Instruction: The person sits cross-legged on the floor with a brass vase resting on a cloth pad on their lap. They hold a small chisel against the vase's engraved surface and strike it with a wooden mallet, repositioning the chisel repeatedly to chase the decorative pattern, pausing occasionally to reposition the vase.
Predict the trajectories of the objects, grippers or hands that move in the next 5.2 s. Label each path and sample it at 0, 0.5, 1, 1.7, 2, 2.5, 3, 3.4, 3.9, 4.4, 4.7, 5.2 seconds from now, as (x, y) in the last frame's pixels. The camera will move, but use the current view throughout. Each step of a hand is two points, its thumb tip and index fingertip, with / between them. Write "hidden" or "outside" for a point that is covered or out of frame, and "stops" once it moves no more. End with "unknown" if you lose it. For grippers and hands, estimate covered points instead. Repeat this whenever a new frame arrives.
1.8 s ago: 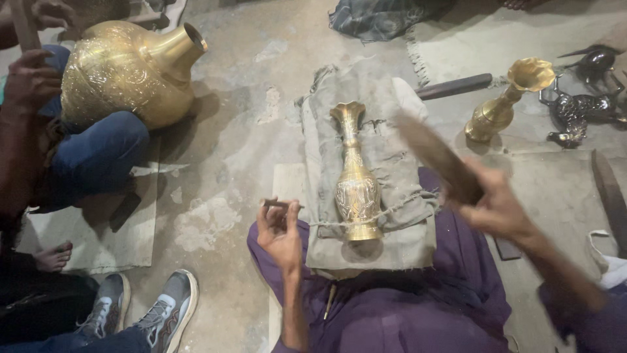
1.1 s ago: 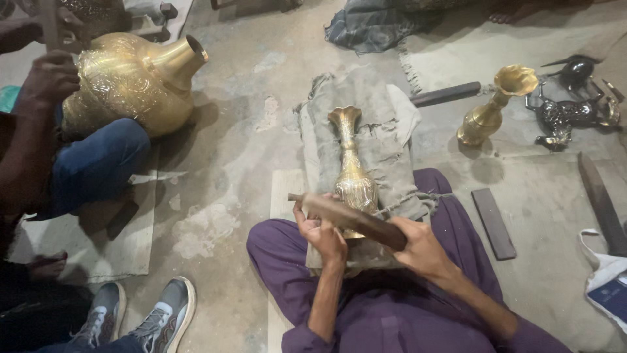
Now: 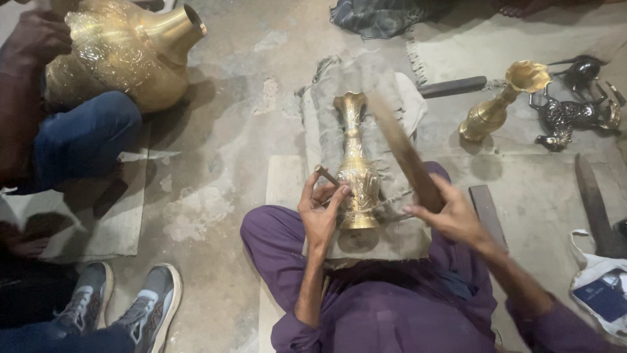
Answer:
wooden mallet stick: (408, 159) (380, 143) (387, 127) (418, 134) (421, 133) (425, 138) (424, 143) (423, 142) (437, 149) (441, 154) (444, 154) (396, 182)
small metal chisel: (331, 178) (336, 179) (337, 179) (337, 182) (338, 183) (336, 182) (339, 185) (338, 186) (342, 191) (345, 190) (346, 192) (296, 198)
left hand: (345, 189)/(327, 168) (348, 189)/(331, 170) (349, 189)/(333, 169) (348, 191)/(332, 172) (348, 193)/(332, 173) (347, 195)/(331, 174) (348, 196)/(333, 175) (349, 198)/(335, 176) (350, 200)/(337, 180) (353, 200)/(342, 181) (353, 202)/(344, 183) (308, 200)/(290, 189)
right hand: (401, 209)/(403, 177) (424, 167)/(400, 129) (408, 132)/(376, 111) (416, 138)/(381, 119) (420, 138)/(388, 122) (422, 144)/(389, 124) (427, 146)/(397, 122) (429, 147)/(398, 126) (431, 159)/(403, 137) (438, 160)/(410, 141) (438, 161)/(415, 141) (417, 210)/(410, 177)

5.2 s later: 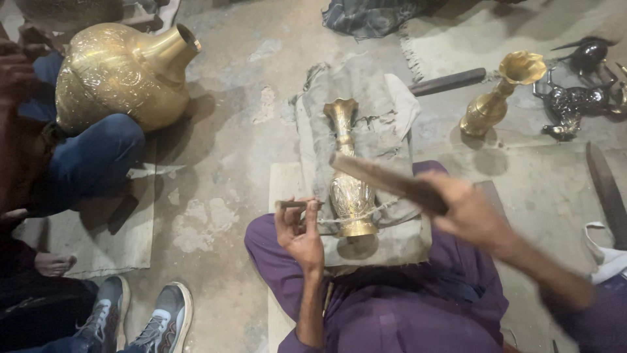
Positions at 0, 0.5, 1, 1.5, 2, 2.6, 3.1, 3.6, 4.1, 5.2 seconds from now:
wooden mallet stick: (397, 183) (356, 238) (426, 197) (416, 167) (421, 179) (437, 173) (440, 178) (446, 187) (441, 183) (428, 172)
small metal chisel: (299, 204) (306, 191) (330, 178) (367, 180) (370, 182) (372, 182) (373, 183) (371, 187) (369, 188) (364, 186)
left hand: (311, 206)/(292, 196) (317, 187)/(295, 182) (344, 191)/(334, 167) (359, 197)/(369, 170) (357, 199)/(373, 173) (360, 200)/(374, 173) (360, 200)/(373, 176) (363, 202)/(373, 178) (360, 201)/(371, 177) (353, 204)/(359, 182)
right hand: (421, 210)/(411, 177) (378, 243)/(358, 215) (390, 222)/(396, 209) (411, 215)/(423, 183) (442, 205)/(449, 182) (457, 193)/(459, 168) (462, 194)/(460, 171) (463, 202)/(462, 178) (469, 206)/(458, 177) (442, 195)/(428, 166)

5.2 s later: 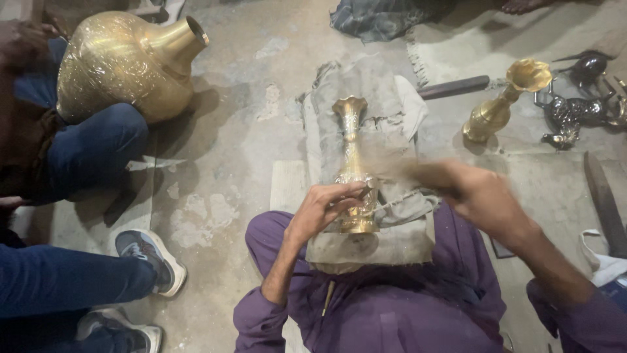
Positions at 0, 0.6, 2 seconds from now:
small metal chisel: (366, 186) (357, 197) (307, 185)
left hand: (355, 203)/(362, 182) (354, 205)/(359, 185) (319, 189)/(304, 172)
right hand: (444, 198)/(431, 168) (442, 184)/(434, 168) (402, 213)/(412, 209)

